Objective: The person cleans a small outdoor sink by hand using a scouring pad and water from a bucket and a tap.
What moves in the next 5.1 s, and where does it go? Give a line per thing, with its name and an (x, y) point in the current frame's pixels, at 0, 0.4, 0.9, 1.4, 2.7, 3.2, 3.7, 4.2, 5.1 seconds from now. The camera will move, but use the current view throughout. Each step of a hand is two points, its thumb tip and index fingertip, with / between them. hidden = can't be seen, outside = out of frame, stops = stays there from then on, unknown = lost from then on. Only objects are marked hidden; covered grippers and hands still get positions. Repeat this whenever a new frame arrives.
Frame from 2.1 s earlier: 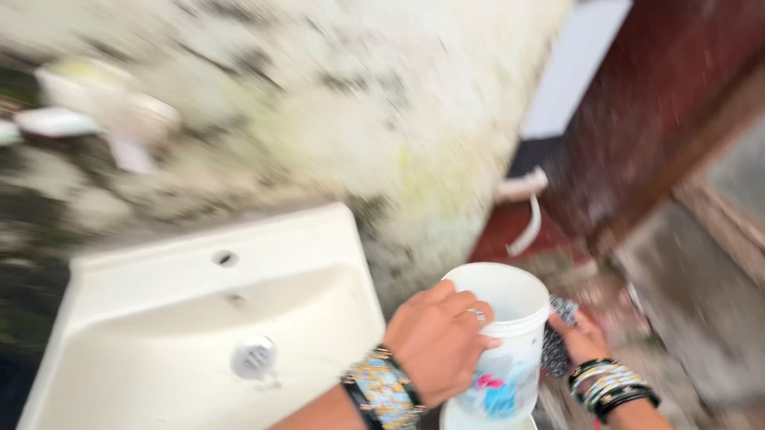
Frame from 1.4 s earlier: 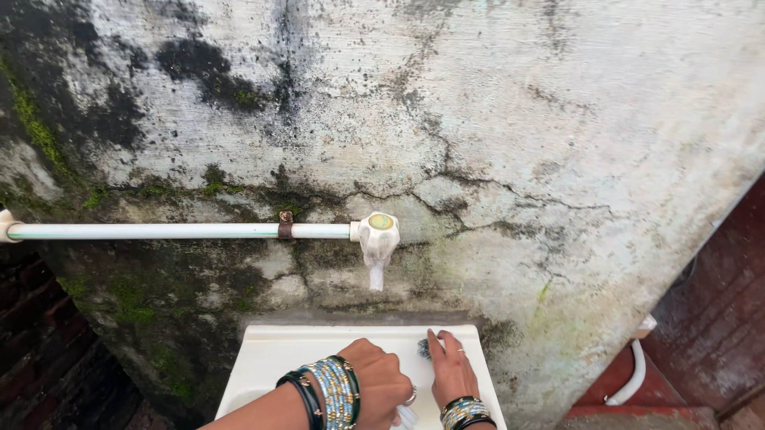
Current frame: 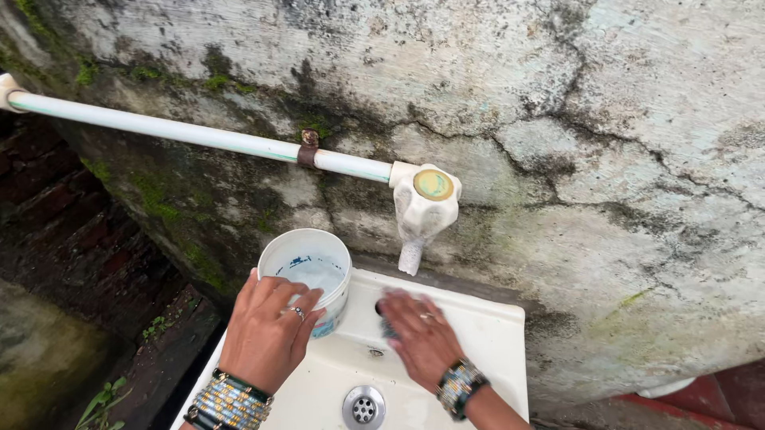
steel wool scouring pad: (394, 315) (399, 327) (405, 304) (436, 311) (492, 322) (441, 314) (419, 317) (441, 332) (530, 374)
left hand: (319, 316)/(315, 300) (401, 361)/(419, 334) (423, 325)/(416, 303) (460, 335)/(454, 311) (484, 352)/(494, 319) (467, 348)/(460, 314) (442, 349)/(445, 314) (463, 373)/(459, 337) (528, 401)/(540, 372)
right hand: (396, 345)/(387, 307) (420, 334)/(415, 291) (480, 343)/(511, 320) (503, 336)/(518, 331) (520, 339)/(524, 332) (519, 340)/(524, 329) (509, 342)/(521, 324) (511, 340)/(519, 321) (541, 358)/(525, 338)

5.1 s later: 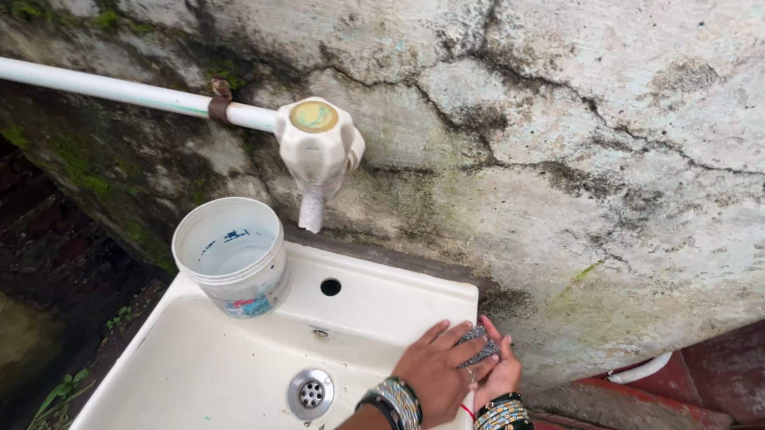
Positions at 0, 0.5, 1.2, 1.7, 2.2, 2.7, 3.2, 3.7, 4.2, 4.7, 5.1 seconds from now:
steel wool scouring pad: (477, 346) (477, 358) outside outside outside outside (285, 385) (196, 414) outside outside outside
left hand: (473, 374)/(487, 344) (476, 393)/(482, 387) outside outside outside outside outside/(309, 398) outside/(220, 429) outside outside outside
right hand: (499, 334)/(485, 314) (520, 349)/(479, 333) outside/(470, 417) outside outside outside outside outside outside outside outside

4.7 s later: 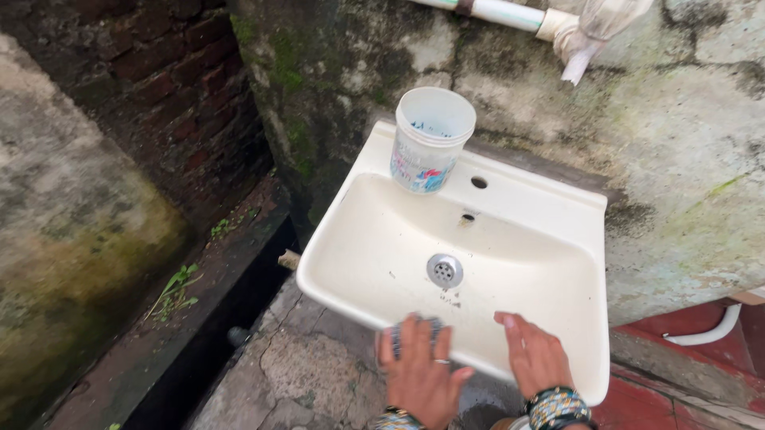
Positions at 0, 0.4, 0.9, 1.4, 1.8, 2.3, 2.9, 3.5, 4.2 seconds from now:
steel wool scouring pad: (414, 336) (378, 326) (334, 313) (549, 378) (390, 337) hidden hidden hidden hidden
left hand: (470, 374)/(445, 331) (401, 353)/(426, 323) (326, 325)/(366, 288) (522, 388)/(544, 369) (396, 333)/(409, 318) (554, 395)/(555, 389) (511, 383)/(511, 373) (360, 320)/(371, 301) (397, 347)/(380, 315)
right hand: (513, 323)/(505, 323) (534, 332)/(513, 334) (547, 342)/(523, 335) (570, 339)/(530, 326) (571, 348)/(524, 340) (575, 340)/(529, 325) (567, 349)/(524, 333) (554, 336)/(520, 327) (478, 315)/(454, 320)

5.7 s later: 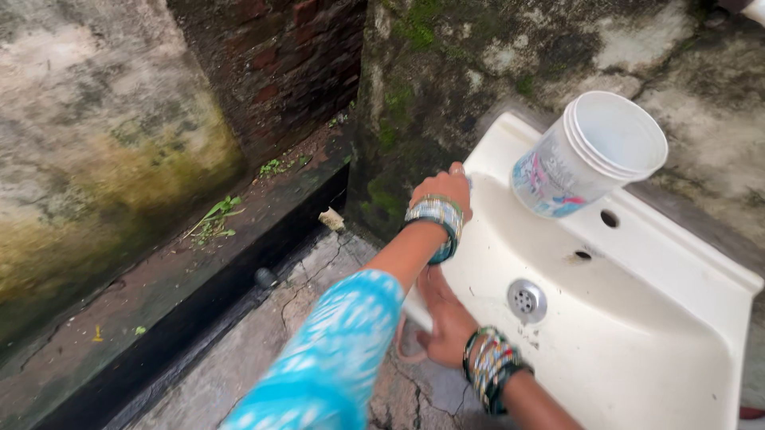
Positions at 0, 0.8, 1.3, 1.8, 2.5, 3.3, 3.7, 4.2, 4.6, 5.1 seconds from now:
small white plastic bucket with printed label: (588, 155) (588, 155) (588, 155) (588, 155) (583, 158) (737, 251) (740, 261) stops
steel wool scouring pad: (464, 183) (449, 212) (433, 214) (460, 175) (482, 189) (512, 207) (478, 124) (494, 147) (474, 144) (458, 222)
left hand: (459, 202)/(451, 174) (447, 222)/(436, 197) (436, 227)/(443, 177) (471, 196)/(463, 156) (435, 238)/(448, 221) (542, 197)/(535, 191) (515, 134)/(494, 122) (515, 160)/(517, 131) (504, 166)/(512, 135) (463, 272)/(461, 222)
right hand: (421, 333)/(420, 268) (451, 225)/(466, 191) (479, 206)/(471, 187) (474, 208)/(470, 189) (610, 193)/(601, 142) outside (559, 230)/(572, 201) (623, 191)/(585, 173) (572, 194)/(557, 172) (556, 235)/(555, 203)

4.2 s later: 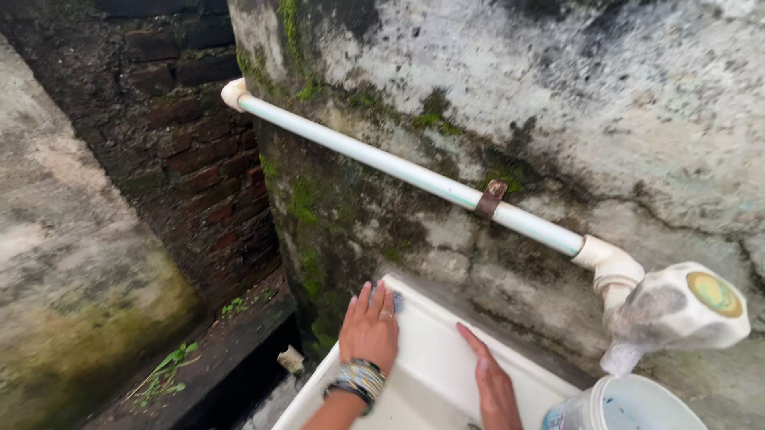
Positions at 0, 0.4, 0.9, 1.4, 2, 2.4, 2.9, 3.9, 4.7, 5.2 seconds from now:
small white plastic bucket with printed label: (622, 408) (622, 408) (622, 408) (622, 408) (622, 408) (622, 408) outside outside outside outside
steel wool scouring pad: (392, 301) (369, 302) (371, 382) (398, 394) (392, 424) outside outside outside (405, 314) (402, 310)
left hand: (399, 321)/(399, 291) (386, 331)/(390, 298) outside/(362, 388) outside/(401, 407) outside outside outside (542, 396)/(535, 395) (434, 351)/(427, 320) (437, 347)/(425, 314)
right hand: (489, 355)/(465, 330) (447, 359)/(439, 330) (430, 413)/(432, 370) outside outside outside outside outside (502, 395)/(502, 360) (486, 400)/(492, 356)

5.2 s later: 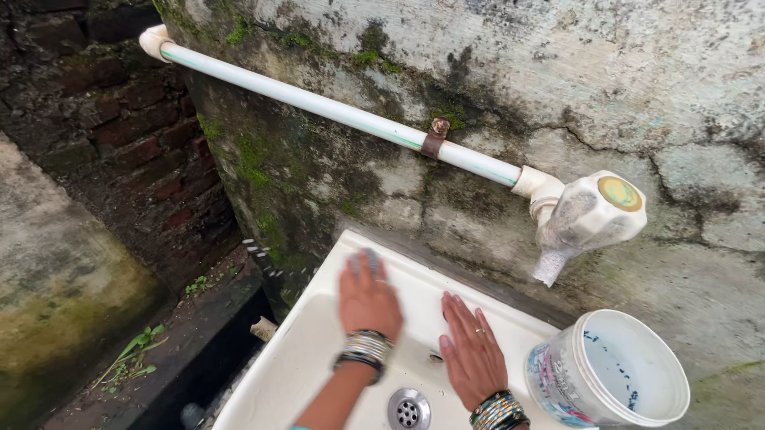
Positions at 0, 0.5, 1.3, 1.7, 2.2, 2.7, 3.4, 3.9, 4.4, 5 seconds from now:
steel wool scouring pad: (363, 264) (356, 270) (409, 427) (360, 417) (300, 405) (304, 428) outside outside outside (374, 420)
left hand: (398, 295)/(385, 265) (391, 300)/(382, 271) outside/(415, 403) outside outside outside outside outside outside outside
right hand: (444, 335)/(448, 297) (478, 321)/(450, 303) (408, 412)/(404, 370) (372, 428)/(380, 391) (303, 411)/(337, 368) outside/(290, 398) outside outside outside outside/(363, 407)

